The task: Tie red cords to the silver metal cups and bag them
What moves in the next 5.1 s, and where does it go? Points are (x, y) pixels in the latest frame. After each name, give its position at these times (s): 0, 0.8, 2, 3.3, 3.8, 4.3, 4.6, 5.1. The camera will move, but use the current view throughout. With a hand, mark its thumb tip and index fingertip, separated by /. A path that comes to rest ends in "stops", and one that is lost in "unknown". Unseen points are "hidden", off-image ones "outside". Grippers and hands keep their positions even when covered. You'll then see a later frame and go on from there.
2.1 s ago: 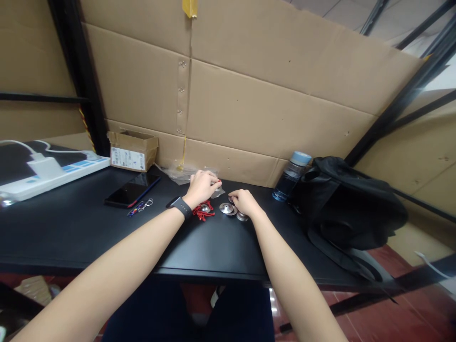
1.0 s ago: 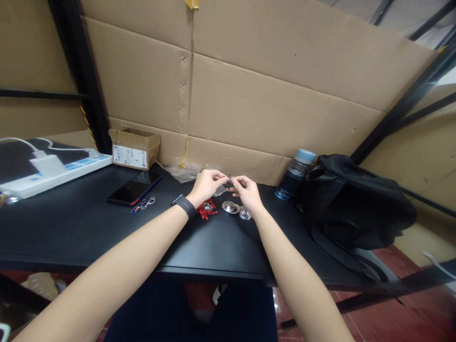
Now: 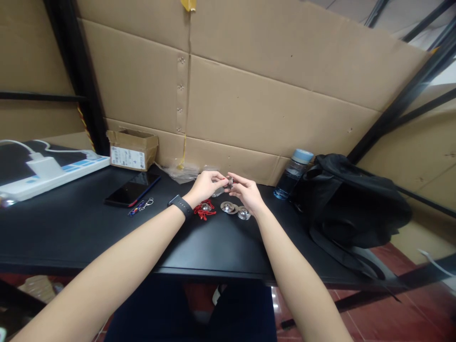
small silver metal cup: (230, 182) (228, 183) (230, 187) (226, 193) (227, 191) (228, 191) (230, 190) (231, 187)
left hand: (229, 181)/(227, 182) (228, 180)/(227, 184) (223, 187)/(224, 182) (215, 189)/(214, 182) (208, 192)/(212, 186) (207, 194)/(212, 190) (208, 186)/(215, 185) (206, 183)/(216, 172)
right hand: (230, 184)/(228, 174) (227, 189)/(226, 178) (225, 193)/(230, 181) (226, 200)/(225, 188) (225, 198)/(226, 188) (226, 198)/(226, 188) (228, 196)/(228, 187) (230, 194)/(230, 186)

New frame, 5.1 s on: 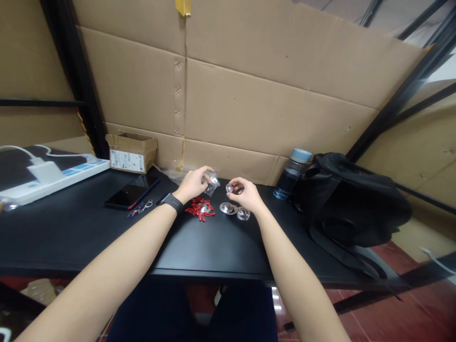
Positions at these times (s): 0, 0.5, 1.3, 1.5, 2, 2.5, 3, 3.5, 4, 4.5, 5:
small silver metal cup: (230, 188) (231, 188) (234, 186) (233, 188) (230, 196) (229, 198) (228, 199) (229, 200) (227, 200) (224, 199) (222, 200)
small clear plastic bag: (212, 183) (213, 174) (218, 189) (217, 192) (215, 194) stops
bagged silver cup with red cord: (204, 210) (204, 210) (204, 210) (204, 210) (204, 210) (204, 210) (204, 210) (207, 214) (208, 217) (208, 218) (207, 221)
left hand: (205, 184)/(214, 173) (207, 170)/(210, 170) (221, 201)/(218, 204) (217, 204)/(222, 202) (214, 203)/(216, 203) (208, 199)/(217, 197) (205, 199)/(218, 197) (208, 200)/(216, 196) (208, 197)/(216, 196) (215, 210)/(218, 196) (215, 205)/(217, 198)
right hand: (229, 195)/(229, 186) (230, 194)/(230, 186) (233, 193)/(233, 186) (233, 194)/(233, 187) (231, 203)/(229, 195) (229, 205)/(227, 196) (229, 206)/(227, 197) (228, 207)/(227, 198) (228, 208)/(226, 200) (225, 206)/(223, 198) (222, 206)/(221, 199)

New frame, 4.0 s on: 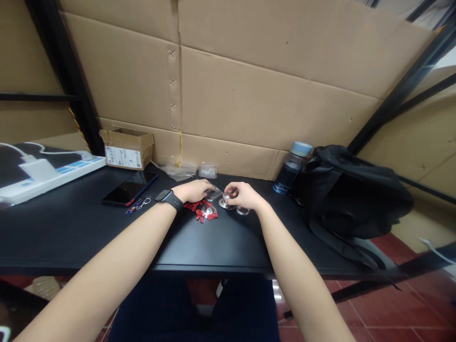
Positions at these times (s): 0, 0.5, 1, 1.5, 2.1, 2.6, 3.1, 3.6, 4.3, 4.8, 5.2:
small clear plastic bag: (214, 195) (214, 194) (214, 193) (215, 192) (214, 190) (215, 189) (213, 188) (210, 189) (213, 181) (216, 183) (216, 183)
left hand: (207, 193)/(215, 191) (214, 206)/(218, 192) (214, 201)/(216, 194) (214, 197)/(214, 193) (212, 193)/(214, 184) (208, 190)/(210, 189) (205, 187)/(206, 186) (204, 188)/(205, 182) (204, 180)/(208, 178) (212, 184)/(210, 187) (211, 185)/(212, 186)

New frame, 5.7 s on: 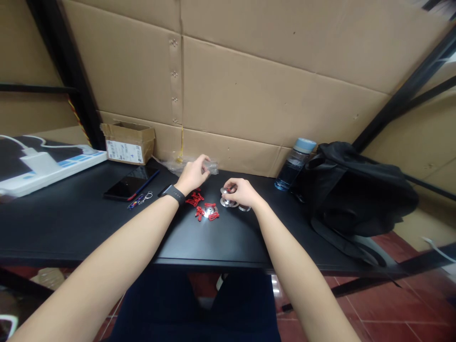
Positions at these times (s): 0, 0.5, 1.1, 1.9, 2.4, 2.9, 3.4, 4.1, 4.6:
small silver metal cup: (224, 190) (223, 191) (223, 192) (223, 193) (225, 192) (230, 190) (231, 190) stops
small clear plastic bag: (210, 168) (210, 186) (212, 184) (216, 186) (221, 185) (226, 185) stops
left hand: (206, 173)/(209, 163) (203, 182)/(211, 180) (200, 186)/(212, 185) (209, 185)/(209, 185) (208, 189)/(218, 192) (212, 191)/(227, 196) stops

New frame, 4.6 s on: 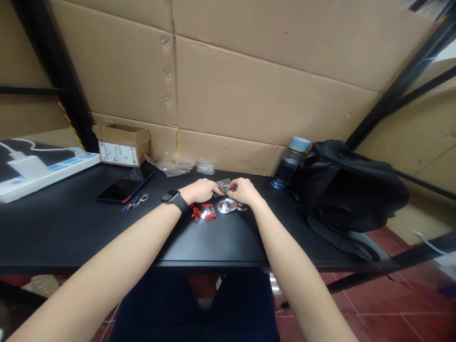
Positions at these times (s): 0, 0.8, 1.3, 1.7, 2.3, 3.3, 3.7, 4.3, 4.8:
small clear plastic bag: (223, 184) (222, 185) (222, 185) (222, 184) (212, 180) (216, 182) stops
left hand: (210, 192)/(224, 196) (209, 191)/(221, 193) (205, 189)/(214, 194) (202, 189)/(216, 188) (191, 179)/(201, 173) (208, 189)/(218, 189) stops

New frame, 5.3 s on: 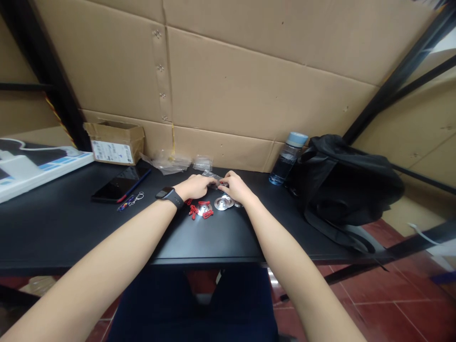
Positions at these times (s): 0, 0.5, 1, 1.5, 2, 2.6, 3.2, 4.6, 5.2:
left hand: (205, 187)/(218, 182) (211, 187)/(218, 186) (210, 188)/(222, 187) (208, 187)/(220, 188) (204, 188)/(219, 192) (206, 188)/(221, 190) (206, 190)/(222, 192) (214, 176)/(215, 178) (212, 178)/(211, 174)
right hand: (219, 188)/(218, 183) (224, 189)/(220, 186) (223, 184)/(218, 182) (223, 183)/(219, 177) (223, 187)/(221, 177) (224, 184)/(221, 178) (222, 183)/(219, 179) (223, 179)/(221, 179) (227, 176)/(227, 183)

